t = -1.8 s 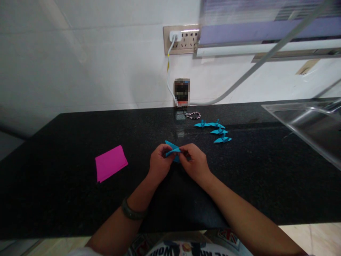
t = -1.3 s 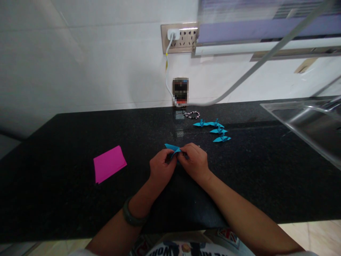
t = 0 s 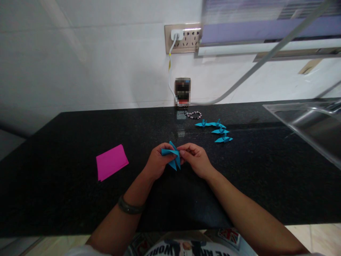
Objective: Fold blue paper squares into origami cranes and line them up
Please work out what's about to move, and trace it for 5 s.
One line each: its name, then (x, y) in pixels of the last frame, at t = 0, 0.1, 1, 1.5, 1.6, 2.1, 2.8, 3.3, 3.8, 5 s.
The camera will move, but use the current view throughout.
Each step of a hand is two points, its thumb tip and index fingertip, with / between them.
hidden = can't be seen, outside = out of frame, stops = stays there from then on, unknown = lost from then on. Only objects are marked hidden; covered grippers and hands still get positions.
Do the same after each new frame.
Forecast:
partly folded blue origami paper: (174, 155) (174, 155) (175, 157) (175, 159) (176, 159) (175, 154) (176, 154) (177, 156) (177, 157) (179, 146)
left hand: (177, 155)/(173, 152) (178, 155)/(174, 152) (173, 147)/(174, 155) (173, 147)/(174, 153) (173, 147)/(174, 152) (180, 155)/(178, 149) (181, 158)/(181, 150) (179, 161)/(182, 151) (179, 162)/(183, 152) (179, 153)/(176, 143)
right hand: (181, 152)/(178, 150) (180, 153)/(178, 150) (179, 155)/(179, 152) (178, 154)/(178, 155) (178, 153)/(178, 155) (180, 151)/(178, 153) (179, 151)/(177, 152) (180, 151)/(179, 151) (181, 149)/(182, 152) (184, 146)/(184, 154)

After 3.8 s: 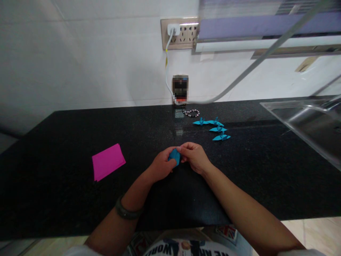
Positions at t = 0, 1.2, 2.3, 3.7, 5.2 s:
partly folded blue origami paper: (175, 156) (177, 145) (178, 145) (180, 144) (176, 151)
left hand: (176, 161)/(181, 150) (177, 151)/(174, 141) (173, 150)/(175, 149) (174, 152)/(177, 151) (176, 151)/(178, 149)

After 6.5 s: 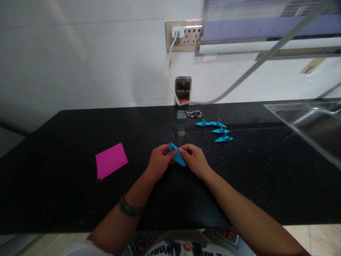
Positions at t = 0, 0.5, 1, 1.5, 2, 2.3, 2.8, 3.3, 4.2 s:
left hand: (178, 151)/(177, 151) (176, 148)/(174, 154) (177, 149)/(175, 145) (179, 151)/(179, 147) (178, 150)/(178, 147) (178, 151)/(179, 147) (180, 152)/(179, 146) (182, 154)/(180, 145) (183, 156)/(180, 144)
right hand: (179, 150)/(179, 152) (180, 149)/(180, 152) (183, 149)/(183, 151) (182, 150)/(180, 150) (184, 147)/(181, 147) (185, 146)/(181, 146) (180, 149)/(180, 149) stops

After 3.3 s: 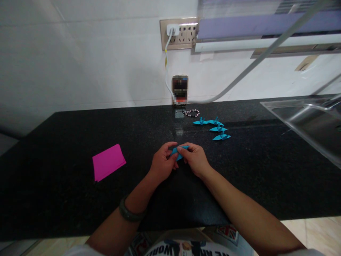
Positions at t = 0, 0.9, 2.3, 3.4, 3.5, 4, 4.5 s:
left hand: (180, 153)/(178, 145) (181, 156)/(178, 143) (180, 153)/(181, 148) (174, 146)/(176, 148) (173, 146)/(176, 148) (175, 150)/(175, 147) (175, 150)/(177, 148)

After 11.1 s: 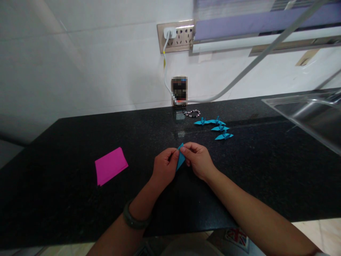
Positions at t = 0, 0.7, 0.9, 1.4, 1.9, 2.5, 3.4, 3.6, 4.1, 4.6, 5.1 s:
partly folded blue origami paper: (181, 156) (181, 148) (181, 147) (180, 156) (181, 157) (182, 160) (181, 156) (182, 154) (183, 148) (186, 145) (184, 150)
left hand: (178, 153)/(181, 155) (177, 154)/(179, 151) (177, 155)/(180, 149) (178, 153)/(181, 149) (180, 154)/(182, 152) (182, 156)/(184, 155) (179, 151)/(179, 155) (175, 148)/(182, 153) (182, 152)/(183, 156) (179, 149)/(181, 150) (182, 153)/(182, 163)
right hand: (181, 148)/(182, 151) (181, 149)/(183, 149) (181, 149)/(183, 149) (181, 149)/(182, 147) (181, 149)/(181, 150) (187, 143)/(184, 152) (185, 145)/(188, 152) (187, 142)/(190, 150) (182, 147)/(185, 153) (187, 143)/(192, 151) (190, 141)/(191, 147)

